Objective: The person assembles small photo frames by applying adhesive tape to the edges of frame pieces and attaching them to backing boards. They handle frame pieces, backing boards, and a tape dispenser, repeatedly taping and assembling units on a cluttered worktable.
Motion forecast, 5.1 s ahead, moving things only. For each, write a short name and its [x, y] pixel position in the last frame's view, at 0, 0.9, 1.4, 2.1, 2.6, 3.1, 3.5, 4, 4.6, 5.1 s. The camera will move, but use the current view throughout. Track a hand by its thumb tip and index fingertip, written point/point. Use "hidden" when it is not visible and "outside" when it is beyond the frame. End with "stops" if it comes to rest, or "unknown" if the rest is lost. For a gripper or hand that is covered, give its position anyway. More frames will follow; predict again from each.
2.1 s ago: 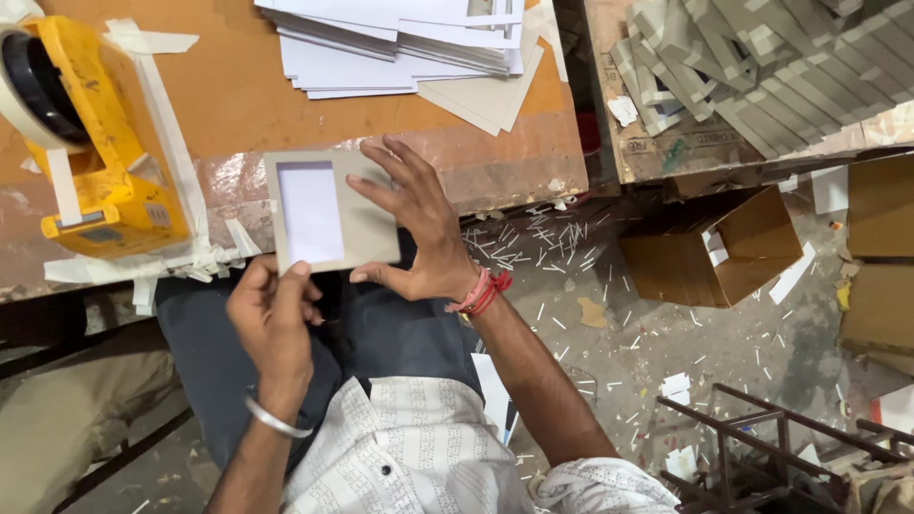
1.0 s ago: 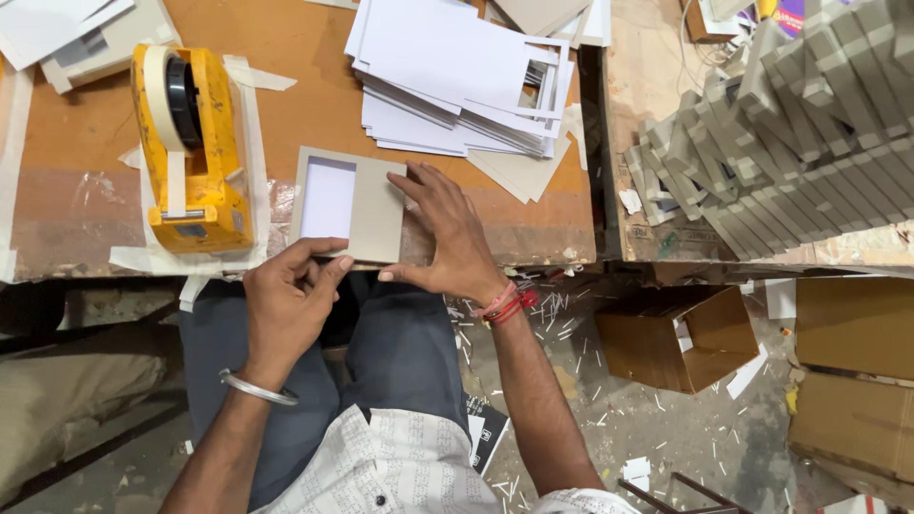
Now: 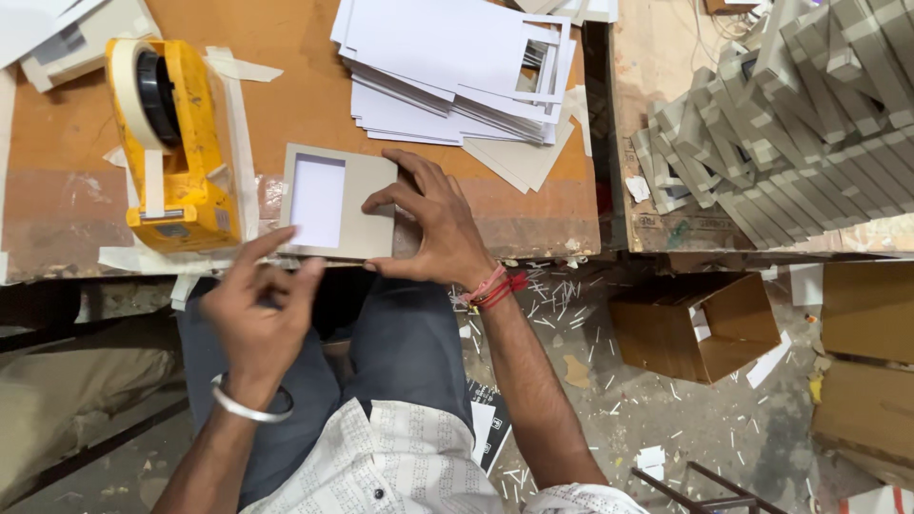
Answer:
grey cardboard photo frame with window: [340, 203] [335, 212] [337, 211] [340, 215] [339, 218] [337, 227] [338, 227] [335, 228] [335, 229] [336, 190]
strip of masking tape: hidden [16, 213] outside [301, 268] [316, 277] [316, 298] [322, 296] [343, 316] [352, 298] [315, 280]
short piece of masking tape: hidden hidden hidden [352, 281] [355, 264] [351, 272] [353, 272] [351, 272] [350, 271] [317, 230]
left hand: [312, 262]/[289, 232] [122, 266]/[61, 239] [158, 223]/outside [352, 278]/[309, 271] [355, 263]/[318, 281] [344, 279]/[310, 294] [336, 283]/[311, 299] [358, 284]/[326, 306] [331, 279]/[329, 288] [344, 282]/[305, 273]
right hand: [373, 268]/[372, 209] [373, 270]/[370, 213] [375, 273]/[371, 217] [377, 276]/[373, 224] [378, 279]/[373, 225] [387, 288]/[370, 235] [387, 292]/[372, 237] [383, 293]/[372, 234] [379, 293]/[376, 219] [371, 248]/[414, 186]

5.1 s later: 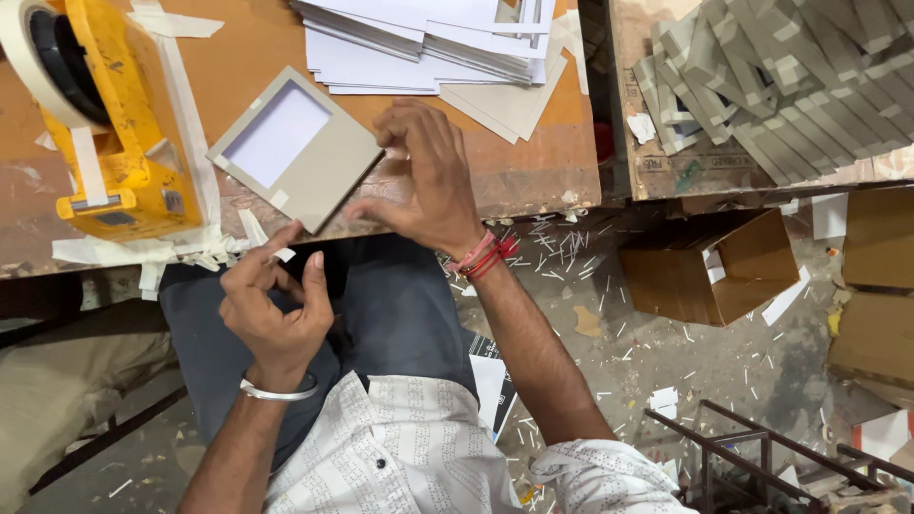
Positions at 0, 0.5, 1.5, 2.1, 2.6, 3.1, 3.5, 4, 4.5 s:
grey cardboard photo frame with window: [296, 150] [305, 199] [323, 170] [319, 173] [323, 174] [329, 177] [331, 183] stops
strip of masking tape: [283, 254] [227, 259] [268, 226] [251, 224] [269, 231] [265, 236] [277, 237] [327, 251] [322, 241]
short piece of masking tape: [278, 198] [253, 216] [302, 121] [297, 124] [302, 125] [307, 129] [311, 133] stops
left hand: [317, 254]/[270, 248] [295, 258]/[222, 249] [292, 236]/[255, 221] [290, 235]/[232, 210] [293, 234]/[252, 218] [296, 241]/[245, 228] [296, 245]/[260, 228] [326, 249]/[333, 255] [324, 247]/[329, 268]
right hand: [343, 216]/[387, 142] [363, 189]/[365, 172] [355, 236]/[364, 214] [358, 229]/[364, 216] [357, 233]/[366, 220] [363, 236]/[366, 227] [358, 237]/[366, 229] [356, 242]/[369, 235] [360, 253]/[372, 240]

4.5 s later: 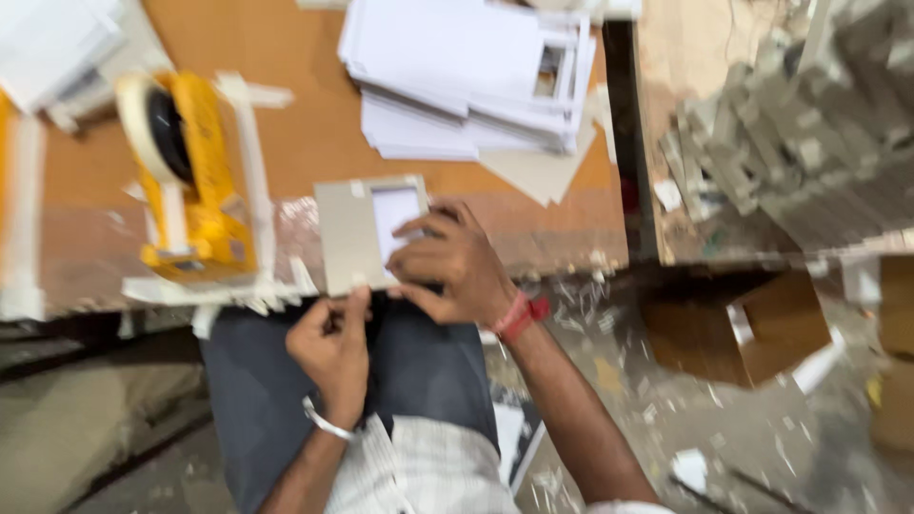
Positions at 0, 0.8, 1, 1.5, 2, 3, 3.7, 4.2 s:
left hand: [361, 287]/[363, 307] [337, 301]/[325, 313] [363, 316]/[353, 312] [350, 306]/[360, 302] [328, 273]/[363, 299] [399, 346]/[389, 353] [400, 351]/[387, 359] [420, 381]/[401, 393]
right hand: [394, 296]/[407, 284] [399, 306]/[411, 299] [399, 301]/[411, 294] [400, 300]/[413, 295] [402, 299]/[412, 291] [384, 271]/[422, 183] [402, 262]/[441, 169] [414, 243]/[454, 154]

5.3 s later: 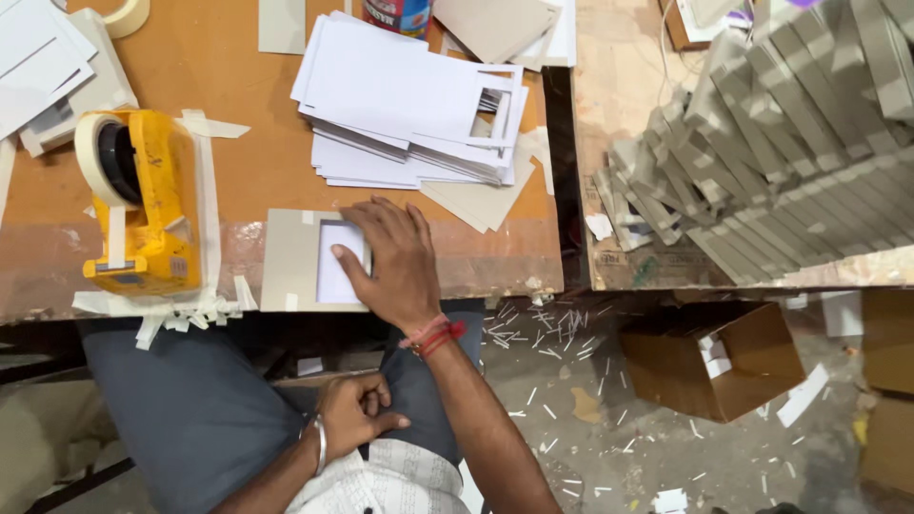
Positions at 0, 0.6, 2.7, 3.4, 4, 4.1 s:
grey cardboard photo frame with window: [318, 261] [307, 243] hidden hidden hidden hidden
white die-cut card sheet with window: [410, 93] [410, 93] [410, 93] [410, 93] [394, 75] [390, 74]
strip of masking tape: [291, 301] [342, 216] hidden hidden hidden hidden
short piece of masking tape: [307, 217] [257, 229] hidden hidden hidden hidden
left hand: [403, 425]/[379, 406] [310, 320]/[257, 288] unknown
right hand: [335, 252]/[344, 215] [327, 254]/[331, 238] unknown

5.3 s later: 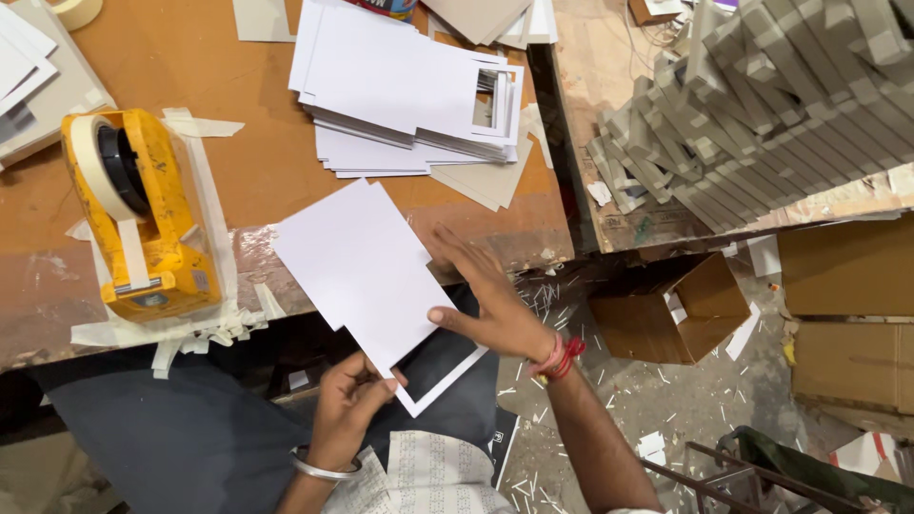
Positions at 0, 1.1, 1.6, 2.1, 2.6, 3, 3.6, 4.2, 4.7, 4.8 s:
white die-cut card sheet with window: [376, 286] [368, 339] [373, 353] [374, 358] [375, 358] [372, 360] [387, 370] [368, 347] [381, 253] [367, 260]
left hand: [393, 380]/[395, 380] [332, 354]/[344, 352] [340, 367]/[351, 369] [342, 370]/[354, 373] [345, 369]/[358, 370] [344, 370]/[354, 369] [362, 383]/[367, 369] [370, 348]/[326, 304] [345, 345]/[339, 323] [326, 352]/[322, 320]
right hand: [427, 315]/[437, 233] [445, 349]/[450, 314] [675, 467]/[729, 412] [662, 456]/[731, 399] [651, 446]/[723, 374] [627, 418]/[698, 342] [403, 320]/[410, 241] [396, 323]/[384, 293] [321, 334]/[309, 342] [331, 330]/[313, 335]

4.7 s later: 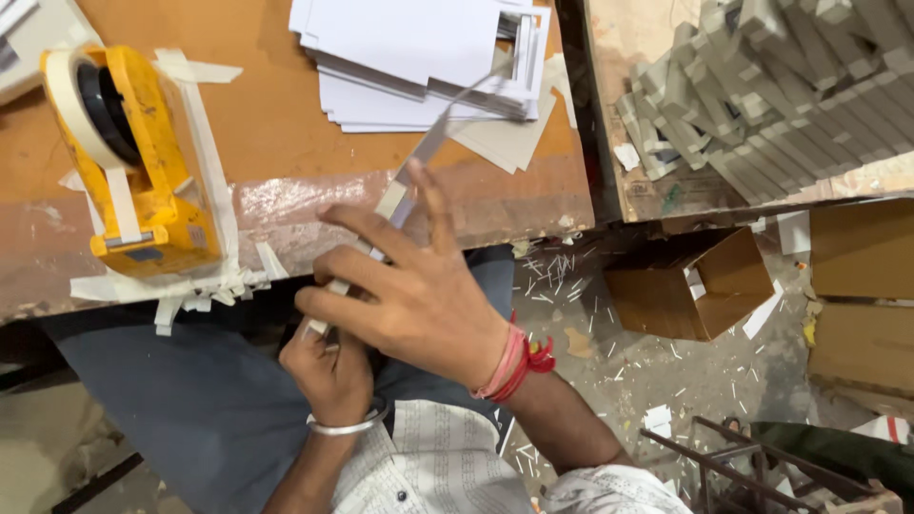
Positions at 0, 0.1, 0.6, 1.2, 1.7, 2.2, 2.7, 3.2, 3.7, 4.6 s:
white die-cut card sheet with window: [396, 207] [381, 214] [386, 203] [365, 192] [366, 195] [365, 198] [365, 197] [364, 194] [351, 198] [350, 211]
left hand: [352, 303]/[347, 280] [333, 309]/[329, 276] [351, 316]/[342, 276] [345, 285]/[328, 261] [341, 287]/[326, 284] [341, 285]/[326, 284] [340, 285]/[324, 285] [89, 262]/[65, 249] [107, 249]/[106, 267] [81, 214]/outside
right hand: [329, 290]/[316, 297] [339, 286]/[321, 291] [353, 290]/[339, 286] [346, 271]/[319, 265] [352, 265]/[326, 263] [345, 276]/[324, 264] [352, 291]/[323, 263] [364, 287]/[330, 260] [353, 285]/[331, 258] [351, 289]/[336, 260]

